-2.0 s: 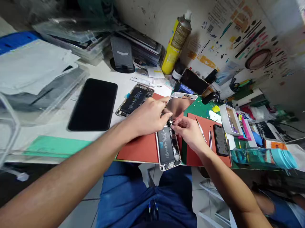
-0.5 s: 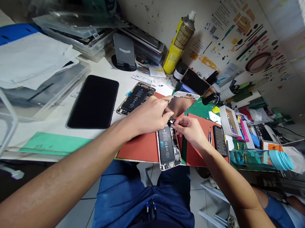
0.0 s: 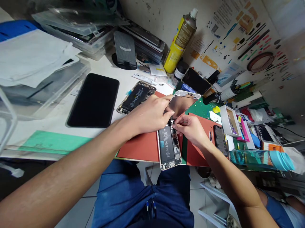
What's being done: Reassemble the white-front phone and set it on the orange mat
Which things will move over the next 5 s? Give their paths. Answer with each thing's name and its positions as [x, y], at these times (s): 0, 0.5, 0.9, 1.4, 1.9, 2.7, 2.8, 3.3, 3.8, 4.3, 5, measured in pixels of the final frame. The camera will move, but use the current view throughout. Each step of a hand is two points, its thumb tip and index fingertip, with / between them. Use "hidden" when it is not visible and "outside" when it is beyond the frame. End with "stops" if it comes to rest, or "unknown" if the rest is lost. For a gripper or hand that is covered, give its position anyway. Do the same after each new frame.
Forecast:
left hand: [172, 111]/[170, 115] [172, 111]/[171, 115] [171, 111]/[171, 115] [172, 111]/[171, 115] [171, 116]/[175, 114] [171, 122]/[173, 125] stops

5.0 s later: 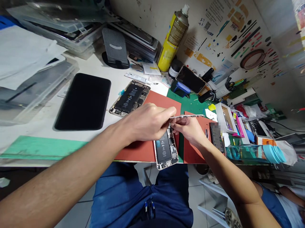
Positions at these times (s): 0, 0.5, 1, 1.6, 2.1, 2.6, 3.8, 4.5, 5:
white-front gold phone: [166, 146] [165, 146] [165, 146] [166, 146] [166, 144] [169, 145] [166, 145] [166, 145] [169, 189]
left hand: [167, 119]/[167, 124] [166, 120]/[167, 124] [166, 120]/[167, 125] [168, 120]/[167, 124] [167, 120]/[166, 123] [163, 123]/[171, 124] [143, 136]/[165, 122] [145, 148]/[147, 150] [143, 160]/[162, 146]
right hand: [169, 125]/[173, 127] [170, 125]/[173, 127] [171, 125]/[172, 127] [171, 126]/[173, 127] [171, 126]/[173, 128] [189, 128]/[184, 128] [160, 168]/[174, 156] [163, 166]/[176, 153] unknown

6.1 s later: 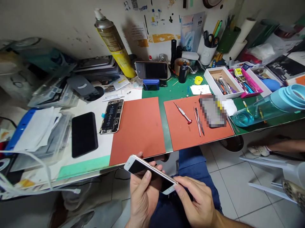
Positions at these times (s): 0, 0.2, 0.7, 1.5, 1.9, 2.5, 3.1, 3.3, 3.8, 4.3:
white-front gold phone: [151, 175] [154, 174] [153, 174] [169, 186] [176, 173] [175, 174] [170, 170] [165, 174] [163, 170] [154, 163]
left hand: [150, 170]/[140, 155] [154, 169]/[143, 155] [156, 166]/[142, 154] [176, 180]/[171, 166] [159, 184]/[168, 177] [166, 195]/[167, 186] [159, 180]/[167, 182] [157, 172]/[163, 169] [158, 178]/[160, 159] [145, 162]/[149, 157]
right hand: [179, 186]/[172, 182] [180, 185]/[174, 182] [179, 186]/[171, 183] [175, 173]/[175, 158] [195, 154]/[195, 146] [177, 168]/[183, 164] [175, 172]/[174, 168] [169, 174]/[172, 180] [167, 177]/[162, 180] [159, 184]/[162, 180]

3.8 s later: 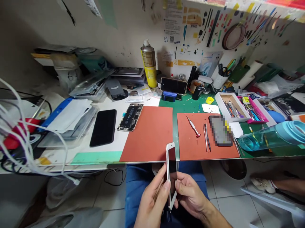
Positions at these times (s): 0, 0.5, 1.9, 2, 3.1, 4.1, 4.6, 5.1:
white-front gold phone: [172, 175] [164, 166] [155, 171] [155, 170] [150, 177] [154, 173] [154, 178] [156, 180]
left hand: [169, 179]/[169, 163] [158, 162]/[159, 159] [140, 144]/[154, 136] [140, 144]/[154, 136] [138, 147]/[146, 143] [134, 150]/[153, 147] [156, 166]/[152, 160] [159, 169]/[155, 160]
right hand: [174, 182]/[166, 186] [166, 187]/[167, 186] [162, 193]/[156, 194] [162, 193]/[156, 194] [154, 213]/[149, 203] [161, 201]/[156, 199] [171, 174]/[169, 167] [173, 175]/[170, 166]

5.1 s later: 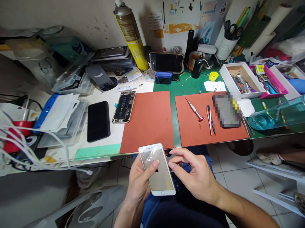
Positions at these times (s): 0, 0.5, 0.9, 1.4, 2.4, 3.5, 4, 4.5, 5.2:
white-front gold phone: [157, 170] [158, 169] [157, 169] [158, 174] [155, 178] [147, 174] stops
left hand: [158, 160]/[155, 149] [159, 160]/[155, 150] [157, 159]/[155, 151] [155, 164]/[154, 156] [150, 165]/[150, 155] [142, 169]/[142, 157] [142, 169]/[142, 158] [142, 169]/[143, 158] [141, 168]/[147, 148]
right hand: [173, 164]/[169, 155] [175, 163]/[169, 155] [174, 165]/[168, 155] [168, 170]/[164, 163] [162, 174]/[156, 164] [156, 198]/[155, 200] [156, 198]/[155, 201] [156, 197]/[155, 201] [156, 200]/[153, 201]

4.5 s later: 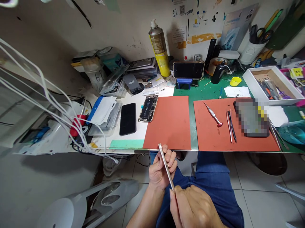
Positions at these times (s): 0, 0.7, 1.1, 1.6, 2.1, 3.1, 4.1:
white-front gold phone: [167, 168] [167, 169] [167, 167] [167, 164] [166, 165] [153, 163] [165, 161]
left hand: [163, 163]/[163, 154] [163, 161]/[167, 145] [162, 154]/[160, 140] [152, 149]/[157, 135] [159, 153]/[161, 134] [136, 143]/[166, 127] [155, 143]/[160, 131]
right hand: [175, 190]/[173, 195] [175, 193]/[171, 194] [179, 191]/[174, 183] [182, 187]/[176, 180] [177, 188]/[172, 179] [165, 205]/[165, 199] [181, 187]/[173, 181]

